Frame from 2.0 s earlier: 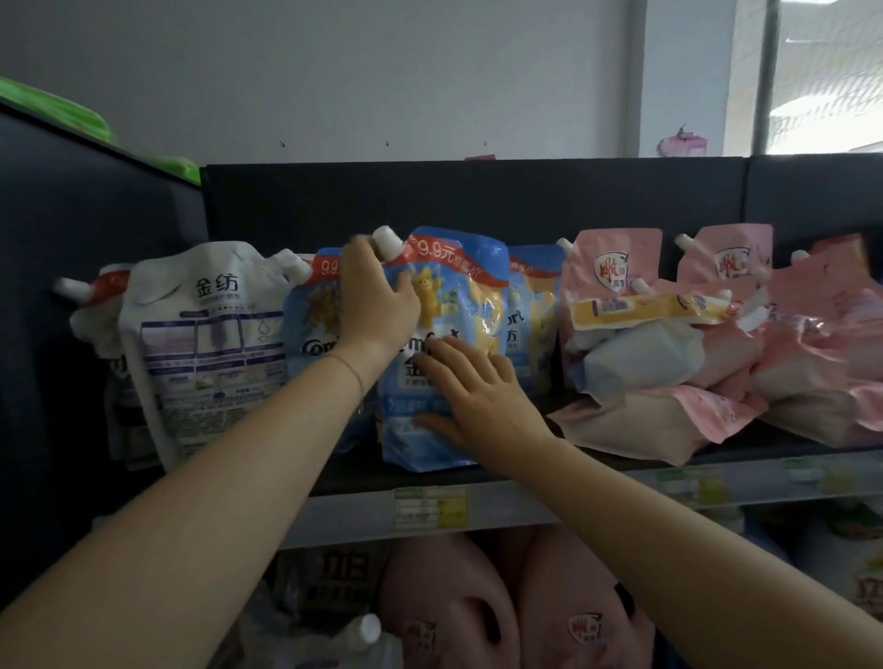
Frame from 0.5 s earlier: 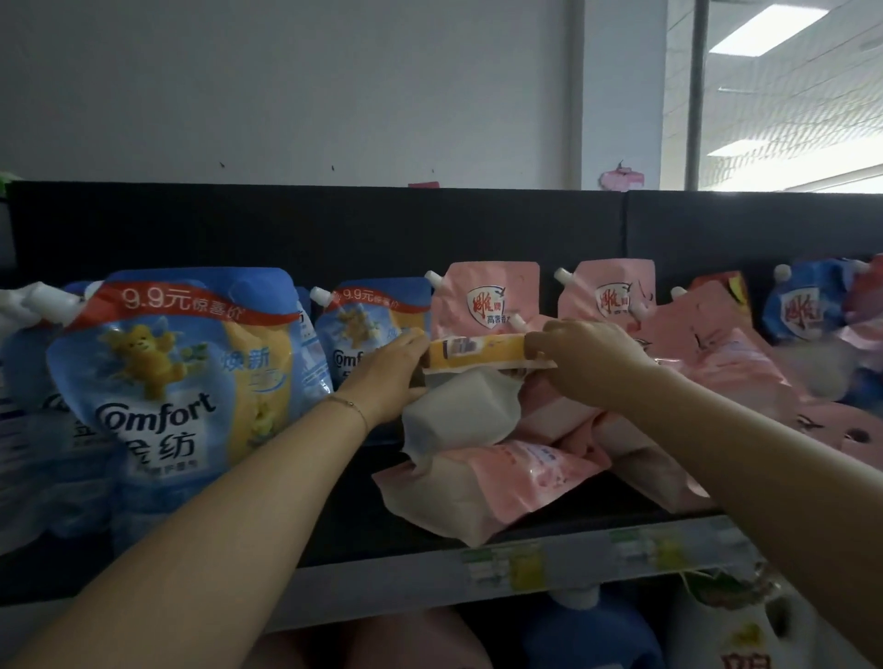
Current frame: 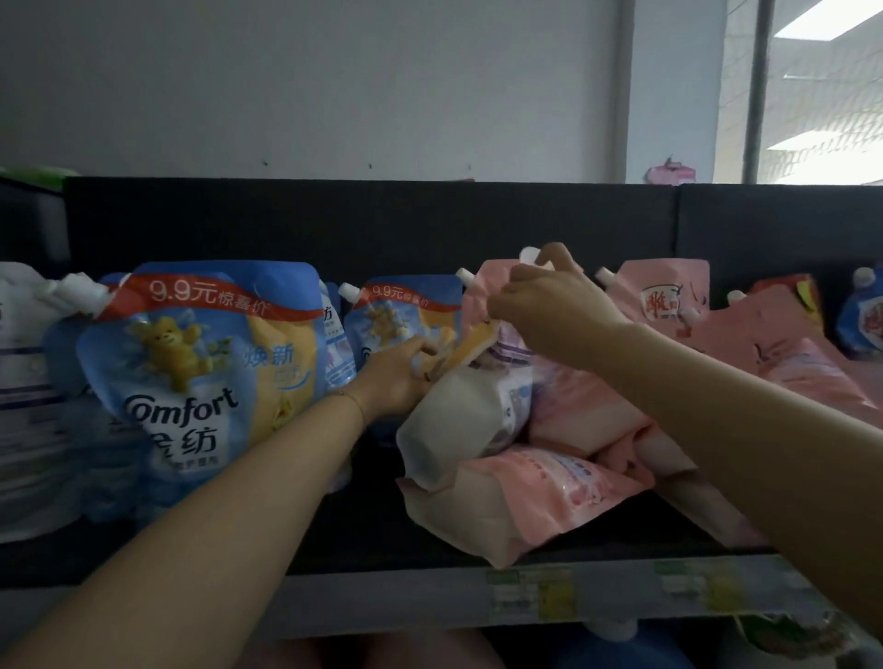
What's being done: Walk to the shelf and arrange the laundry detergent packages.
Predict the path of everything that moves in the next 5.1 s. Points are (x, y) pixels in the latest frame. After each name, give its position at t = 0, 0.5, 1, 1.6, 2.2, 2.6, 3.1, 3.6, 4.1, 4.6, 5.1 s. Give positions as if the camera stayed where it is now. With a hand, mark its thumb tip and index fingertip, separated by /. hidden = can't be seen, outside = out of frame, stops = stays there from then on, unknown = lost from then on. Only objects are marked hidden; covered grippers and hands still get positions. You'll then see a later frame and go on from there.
white and purple softener pouch: (476, 345) (409, 358) (407, 357) (438, 359) stops
light blue softener pouch: (466, 414) (466, 414) (466, 414) (432, 429) (396, 352) (351, 381) (398, 393) (427, 380) (356, 392) (361, 404) (359, 400)
large pink detergent pouch: (521, 497) (521, 497) (521, 497) (521, 497) (521, 497) (521, 497) (521, 497) (521, 497) (521, 497) (521, 497) (567, 498)
left hand: (441, 384)/(440, 358) (388, 355)/(388, 369) (388, 337)/(353, 296) (449, 348)/(432, 353) (353, 447)/(336, 400) (348, 493)/(320, 457) (340, 515)/(329, 487) (367, 451)/(336, 434) (346, 440)/(313, 452) (344, 471)/(322, 454) (574, 436)/(553, 438)
right hand: (522, 308)/(494, 310) (386, 335)/(353, 315) (505, 325)/(521, 345) (470, 355)/(471, 359) (355, 401)/(351, 399) (327, 449)/(327, 446) (351, 477)/(353, 483) (376, 483)/(394, 470) (450, 477)/(436, 448) (449, 494)/(429, 454) (587, 436)/(571, 443)

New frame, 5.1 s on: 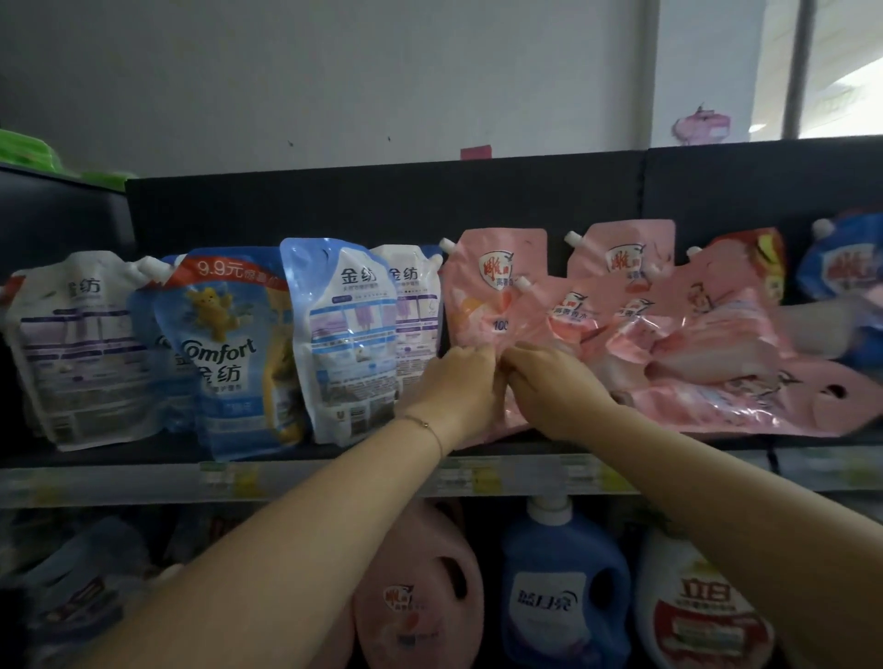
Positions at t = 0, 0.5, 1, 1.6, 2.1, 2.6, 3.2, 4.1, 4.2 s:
large pink detergent pouch: (497, 411) (524, 394) (513, 356) (469, 286) (393, 323) (409, 322) (423, 327) stops
large pink detergent pouch: (563, 320) (563, 320) (563, 320) (563, 320) (563, 320) (563, 320) (554, 333) (535, 350) (536, 346)
left hand: (501, 365)/(490, 368) (524, 390)/(528, 390) (484, 322)/(481, 336) (387, 275)/(406, 293) (372, 339)/(370, 344) (424, 357)/(432, 353) (555, 353)/(530, 297) (543, 383)/(502, 357) (540, 381)/(497, 349)
right hand: (510, 365)/(504, 372) (568, 365)/(554, 364) (592, 305)/(585, 291) (449, 402)/(471, 357) (445, 407)/(414, 326) (462, 376)/(462, 370) (569, 300)/(579, 315) (562, 338)/(558, 339) (561, 322)/(557, 324)

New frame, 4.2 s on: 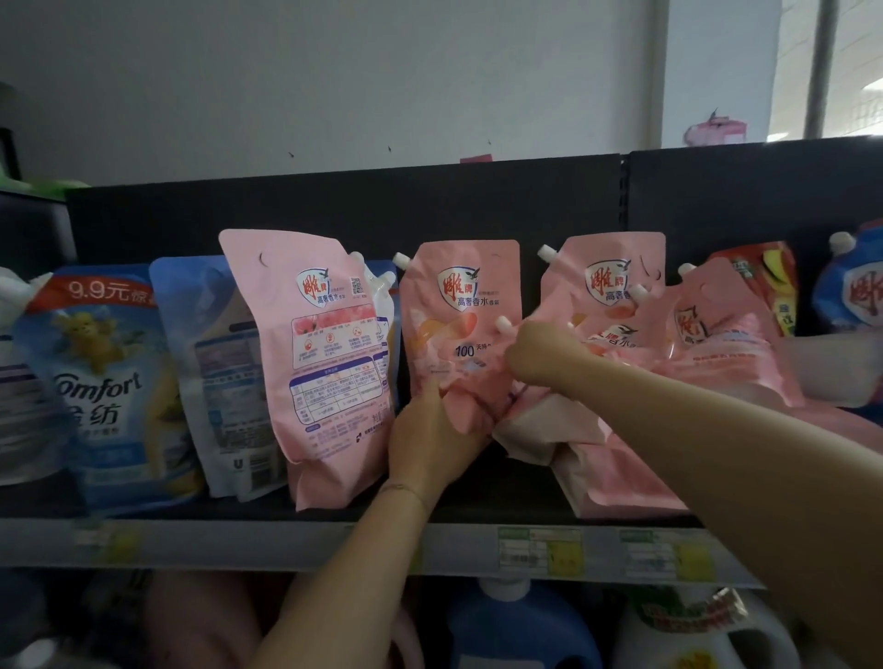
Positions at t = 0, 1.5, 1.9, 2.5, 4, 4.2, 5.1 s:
large pink detergent pouch: (490, 379) (444, 344) (444, 344) (444, 344) (444, 344) (444, 344) hidden
large pink detergent pouch: (559, 414) (595, 386) (605, 379) (532, 386) (462, 350) stops
large pink detergent pouch: (720, 334) (720, 334) (720, 334) (720, 334) (720, 334) (701, 352) (695, 361)
left hand: (490, 422)/(445, 382) (568, 362)/(538, 350) (615, 412)/(589, 361) (545, 434)/(518, 373) (557, 405)/(538, 420) (598, 404)/(576, 415) (649, 399)/(642, 410)
right hand: (517, 352)/(516, 353) (604, 342)/(621, 354) unknown

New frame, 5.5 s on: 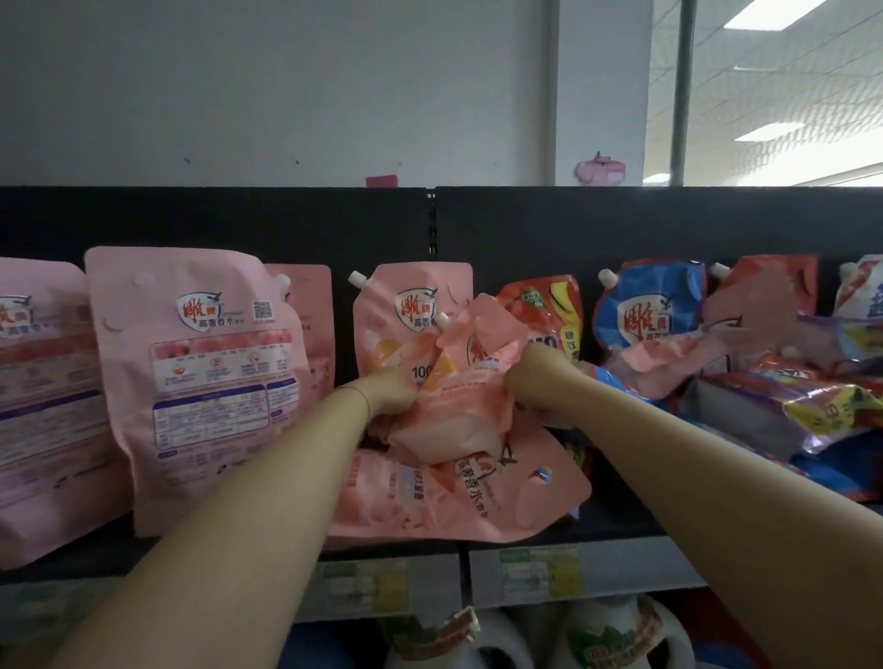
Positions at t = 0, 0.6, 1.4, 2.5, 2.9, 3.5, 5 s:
large pink detergent pouch: (438, 360) (417, 316) (402, 353) stops
large pink detergent pouch: (455, 490) (455, 490) (455, 490) (335, 399) (344, 389) (339, 387) (328, 385)
red OMO detergent pouch: hidden hidden hidden (544, 522) (544, 522) (544, 522) (502, 441)

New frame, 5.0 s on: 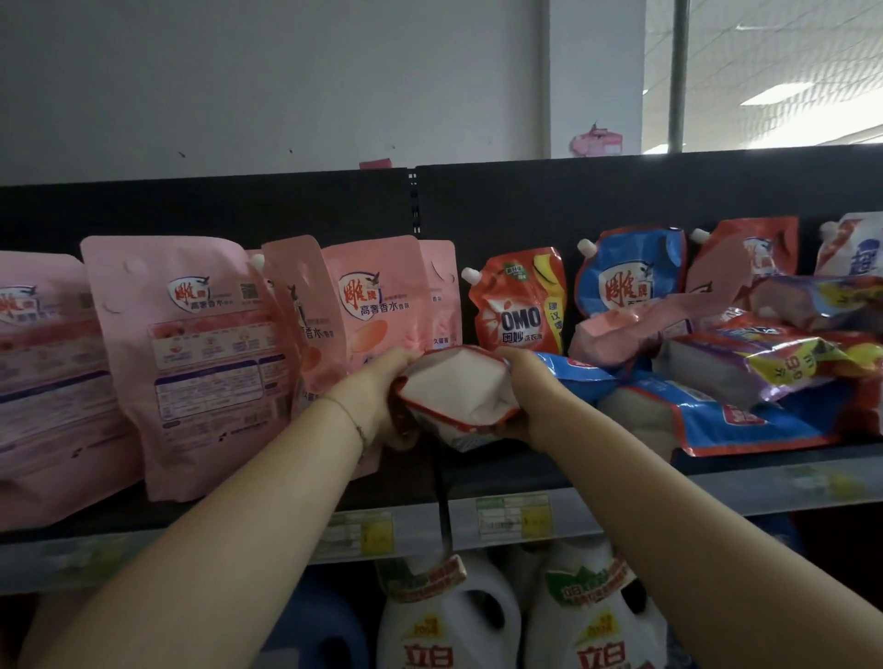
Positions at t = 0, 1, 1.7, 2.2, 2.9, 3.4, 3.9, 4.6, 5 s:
red OMO detergent pouch: (458, 393) (425, 359) (428, 353) (420, 351) stops
blue detergent pouch with red trim: (573, 375) (573, 375) (573, 375) (573, 375) (582, 401) (596, 390) (590, 362) (562, 313) (512, 320)
left hand: (432, 371)/(426, 382) (403, 388)/(394, 353) (440, 404)/(456, 365) (447, 423)/(444, 368) (562, 390)/(558, 355) (590, 361)/(582, 368) (548, 310)/(543, 343) (503, 326)/(513, 342) (518, 374)/(502, 334)
right hand: (486, 357)/(480, 371) (458, 404)/(451, 377) (452, 390)/(465, 373) (444, 397)/(464, 376) (568, 358)/(567, 358) (619, 365)/(621, 370) (604, 370)/(615, 392) (520, 397)/(585, 302) (528, 377)/(527, 359)

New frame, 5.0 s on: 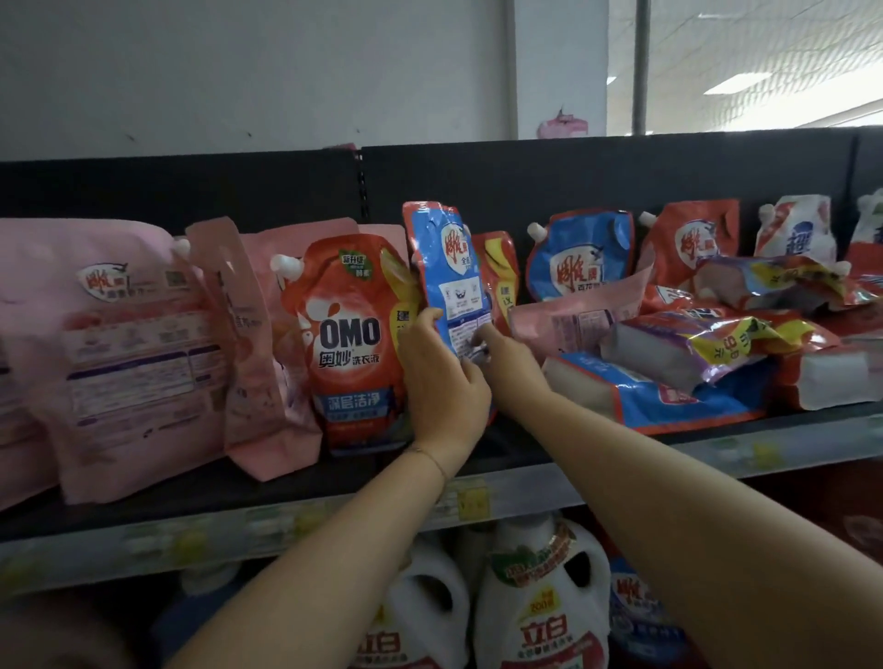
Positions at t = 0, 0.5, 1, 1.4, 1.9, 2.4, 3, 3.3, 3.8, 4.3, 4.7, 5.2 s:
small pink detergent pouch: (579, 320) (579, 316) (588, 304) (604, 304) (612, 289) (559, 287) (603, 278) (629, 280) (655, 289) stops
blue detergent pouch with red trim: (655, 397) (655, 397) (655, 397) (655, 397) (655, 397) (655, 397) (655, 397) (655, 397) (770, 388) (746, 378) (704, 384) (518, 313)
red, yellow and purple detergent pouch: (704, 348) (704, 348) (704, 348) (704, 348) (704, 348) (704, 348) (704, 348) (704, 348) (724, 342) (729, 339) (737, 333) (722, 348)
left hand: (460, 358)/(442, 317) (518, 345)/(520, 324) (545, 315)/(541, 295) (603, 290)/(595, 283) (566, 300)/(557, 297) (503, 310)/(481, 312) (533, 319)/(511, 296) (566, 333)/(567, 333) (725, 414)/(673, 374) (680, 382)/(664, 379) (586, 339)/(582, 356) (442, 323)/(454, 323)
right hand: (475, 361)/(475, 343) (549, 329)/(542, 324) (583, 314)/(595, 324) (600, 316)/(589, 314) (613, 331)/(603, 319) (554, 343)/(537, 300) (562, 336)/(554, 329) (586, 349)/(577, 341) (643, 366)/(607, 346) (666, 337)/(625, 340) (654, 347)/(615, 350) (595, 389)/(568, 340)

